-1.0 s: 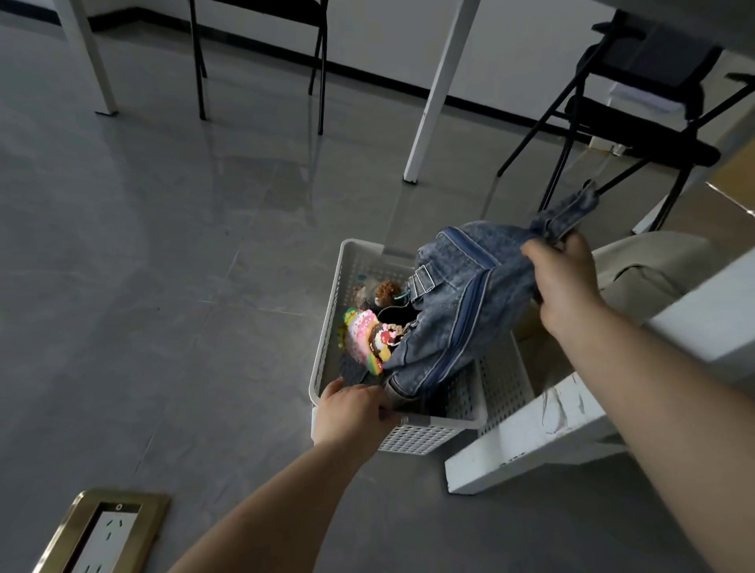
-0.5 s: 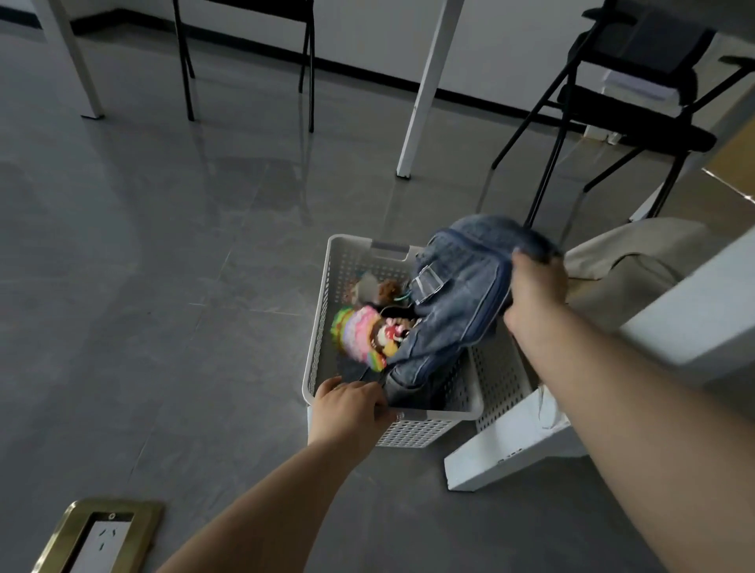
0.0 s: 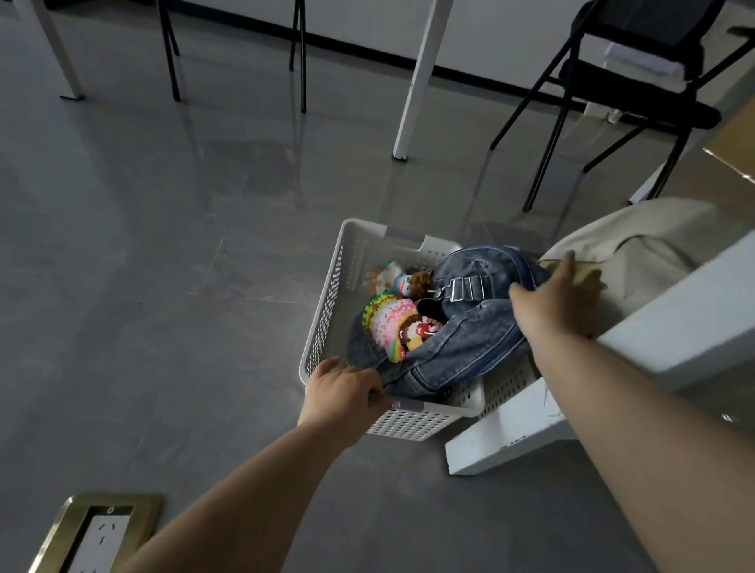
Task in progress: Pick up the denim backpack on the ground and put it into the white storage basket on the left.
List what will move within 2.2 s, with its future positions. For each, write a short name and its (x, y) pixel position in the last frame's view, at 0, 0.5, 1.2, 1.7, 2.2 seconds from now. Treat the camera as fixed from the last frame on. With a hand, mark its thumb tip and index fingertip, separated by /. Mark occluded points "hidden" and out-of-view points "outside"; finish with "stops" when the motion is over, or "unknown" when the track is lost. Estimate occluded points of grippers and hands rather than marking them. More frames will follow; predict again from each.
denim backpack with colorful charms: (454, 321) (465, 322) (462, 323) (477, 322) (484, 320)
white perforated storage basket: (392, 331) (391, 327) (393, 324) (415, 323) (426, 326)
left hand: (396, 392)/(376, 389) (395, 394)/(375, 388) (405, 408)/(380, 407) (427, 396)/(400, 398) (445, 405)/(420, 388)
right hand: (516, 282)/(566, 259) (465, 366)/(450, 356) (479, 425)/(456, 381) (487, 410)/(472, 377) (473, 411)/(464, 379)

